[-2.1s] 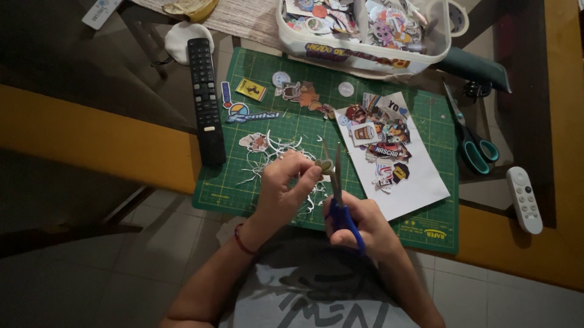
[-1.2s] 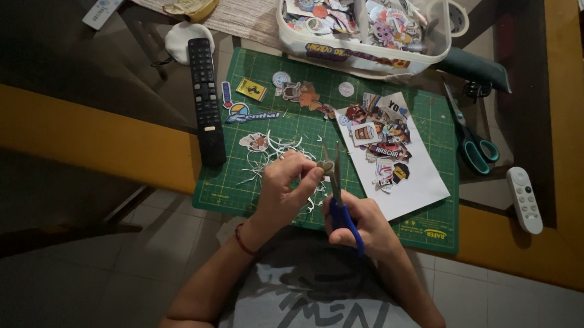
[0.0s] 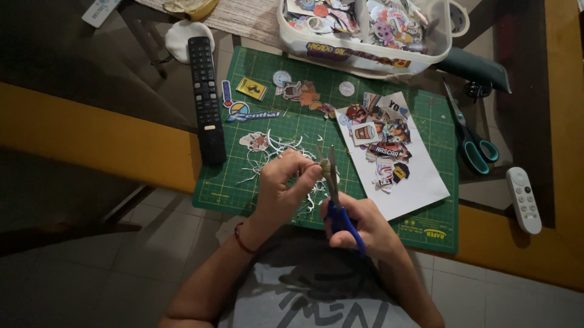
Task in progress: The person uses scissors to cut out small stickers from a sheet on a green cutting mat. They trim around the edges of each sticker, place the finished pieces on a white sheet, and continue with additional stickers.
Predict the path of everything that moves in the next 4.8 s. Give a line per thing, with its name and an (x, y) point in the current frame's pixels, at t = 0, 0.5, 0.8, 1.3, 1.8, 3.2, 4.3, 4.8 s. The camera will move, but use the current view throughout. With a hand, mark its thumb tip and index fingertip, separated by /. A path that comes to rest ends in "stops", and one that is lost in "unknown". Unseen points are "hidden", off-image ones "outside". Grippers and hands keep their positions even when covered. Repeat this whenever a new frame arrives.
small brown and green sticker: (323, 168) (321, 168) (320, 166) (320, 168) (320, 167) (331, 179) (329, 176) (327, 173)
left hand: (319, 169)/(314, 171) (317, 167)/(314, 170) (314, 168)/(312, 168) (316, 168)/(315, 168) (316, 166)/(315, 169) (327, 181)/(325, 182) (323, 178)/(322, 181) (318, 174)/(317, 175)

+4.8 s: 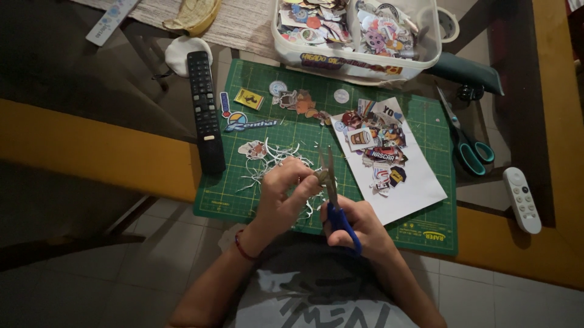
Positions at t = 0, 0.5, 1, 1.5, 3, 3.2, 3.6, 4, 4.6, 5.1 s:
small brown and green sticker: (322, 179) (321, 174) (320, 173) (320, 174) (318, 173) (318, 173) (314, 172) stops
right hand: (333, 243)/(328, 222) (330, 238)/(327, 218) (328, 237)/(327, 218) (327, 237)/(327, 219) (322, 238)/(324, 219) (325, 237)/(324, 218) (325, 236)/(323, 218) (322, 236)/(322, 217) (328, 237)/(319, 216) (328, 240)/(320, 218)

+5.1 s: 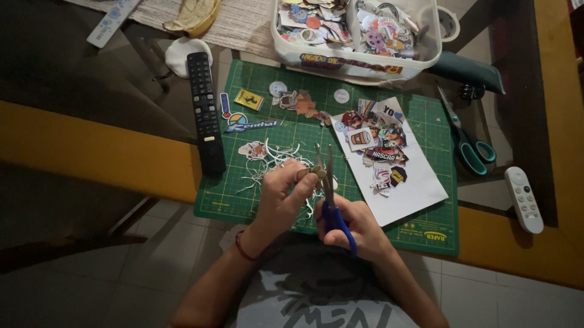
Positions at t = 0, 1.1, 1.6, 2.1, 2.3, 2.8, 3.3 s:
left hand: (313, 176)/(311, 185) (305, 171)/(309, 171) (308, 173)/(308, 175) stops

